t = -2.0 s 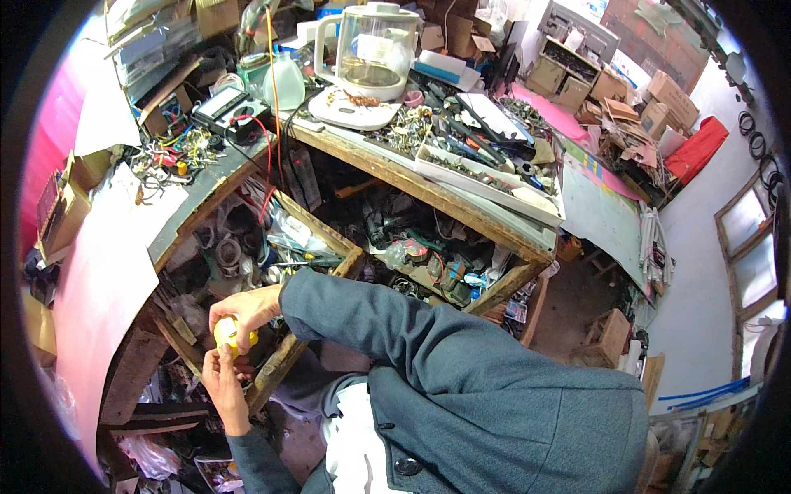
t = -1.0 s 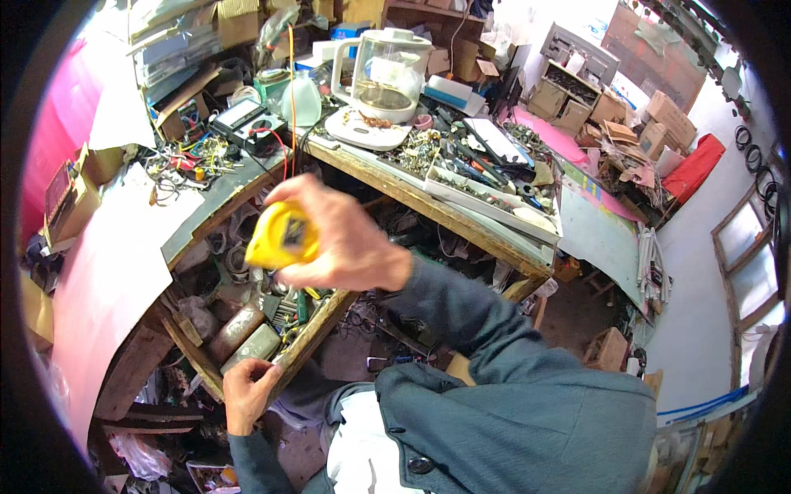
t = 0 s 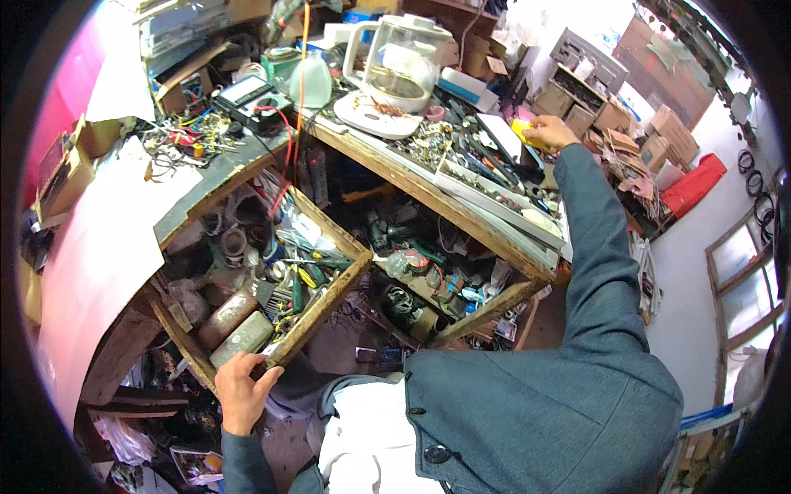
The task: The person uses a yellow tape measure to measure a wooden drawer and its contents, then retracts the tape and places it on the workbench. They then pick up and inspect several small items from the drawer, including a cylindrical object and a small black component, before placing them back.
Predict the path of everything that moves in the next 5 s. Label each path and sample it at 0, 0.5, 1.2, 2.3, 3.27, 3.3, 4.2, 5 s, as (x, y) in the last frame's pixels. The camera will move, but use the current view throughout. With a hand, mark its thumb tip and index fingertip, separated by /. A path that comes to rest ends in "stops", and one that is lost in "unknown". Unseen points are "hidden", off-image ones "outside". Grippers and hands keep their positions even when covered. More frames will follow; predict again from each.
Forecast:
small red-handled screwdriver: hidden hidden (536, 106) (463, 115) (231, 111) (229, 111) (193, 137) hidden
right hand: (525, 132)/(532, 122) (560, 174)/(563, 179) (542, 99)/(530, 95) (468, 108)/(461, 103) (224, 123)/(237, 112) (222, 123)/(235, 112) (196, 144)/(203, 129) (222, 280)/(219, 276)

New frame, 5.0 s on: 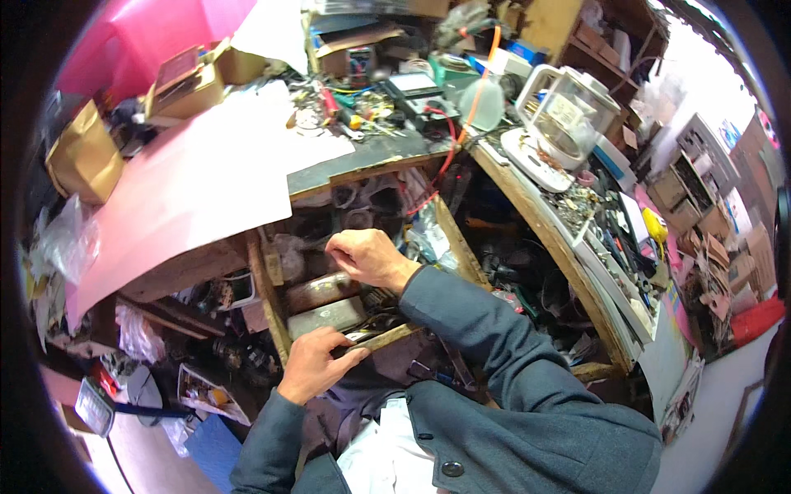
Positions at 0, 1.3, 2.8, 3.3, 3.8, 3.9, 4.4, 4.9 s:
left hand: (361, 355)/(347, 348) (342, 347)/(337, 346) unknown

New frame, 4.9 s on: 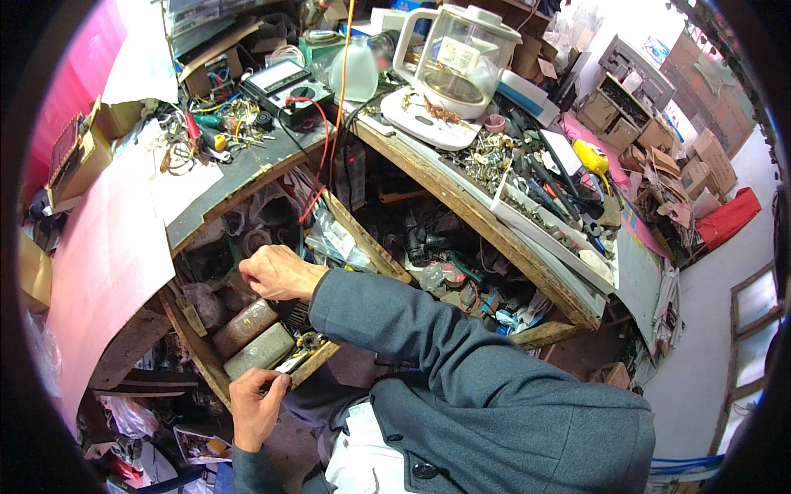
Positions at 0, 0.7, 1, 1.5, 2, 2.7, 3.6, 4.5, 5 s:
right hand: (253, 280)/(254, 278) (254, 279)/(254, 276) (253, 279)/(252, 277) (253, 280)/(252, 277) (253, 282)/(252, 279) (252, 285)/(252, 281) (252, 276)/(253, 269) (534, 128)/(535, 119) (536, 131)/(536, 120)

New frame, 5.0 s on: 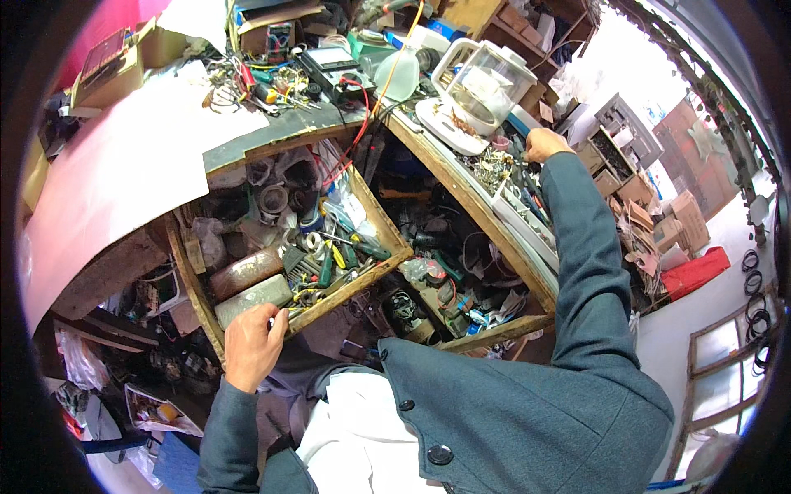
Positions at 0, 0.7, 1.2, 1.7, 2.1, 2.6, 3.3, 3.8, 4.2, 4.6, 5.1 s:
small round gray motor with yellow wires: hidden (540, 118) (423, 103) (230, 255) (224, 281) (212, 283) (224, 282) (234, 283) (242, 287) (243, 273) (239, 278)
left hand: (284, 314)/(275, 322) (283, 316)/(274, 321) (282, 313)/(275, 319) (238, 287)/(228, 274) (240, 292)/(220, 271) (227, 293)/(208, 270) (235, 298)/(216, 271) (232, 286)/(223, 274) (199, 285)/(219, 274) (220, 287)/(229, 274) (245, 296)/(232, 273)
right hand: (529, 157)/(531, 149) (540, 112)/(535, 120) (441, 90)/(430, 100) (242, 241)/(241, 248) (239, 270)/(242, 279) (243, 277)/(242, 287) (249, 285)/(254, 290) (239, 269)/(235, 281) (248, 256)/(231, 281) (251, 249)/(230, 270) (245, 285)/(235, 268)

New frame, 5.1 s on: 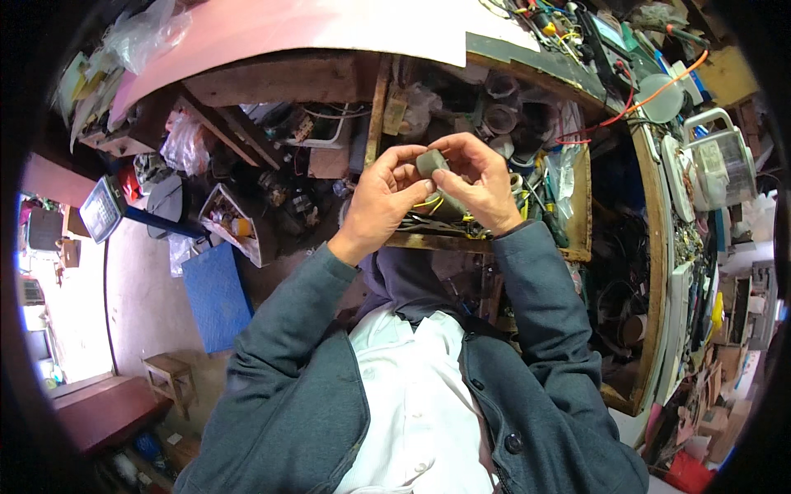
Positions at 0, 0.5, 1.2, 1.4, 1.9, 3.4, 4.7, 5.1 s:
small round gray motor with yellow wires: (431, 163) (596, 121) (713, 231) (707, 236) hidden hidden hidden hidden
left hand: (427, 182)/(425, 154) (420, 188)/(425, 175) (429, 198)/(432, 199) (428, 198)/(431, 200) (427, 198)/(431, 201) (428, 204)/(429, 207) stops
right hand: (435, 173)/(433, 151) (594, 125)/(603, 117) (716, 225)/(715, 240) (711, 230)/(711, 243) (703, 246)/(714, 246) (693, 281)/(701, 276) (706, 286)/(710, 289) (706, 295)/(710, 299)

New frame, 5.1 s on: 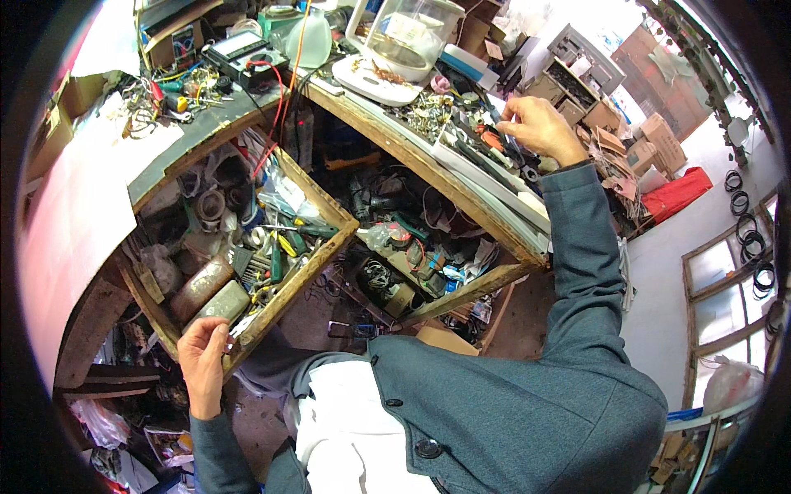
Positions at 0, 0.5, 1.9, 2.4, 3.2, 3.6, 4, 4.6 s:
right hand: (500, 126)/(509, 123) (487, 140)/(493, 136) (507, 160)/(516, 162) (551, 177)/(556, 173) (539, 188)/(543, 176) (534, 180)/(539, 167) (538, 177)/(544, 167) (530, 180)/(536, 178)

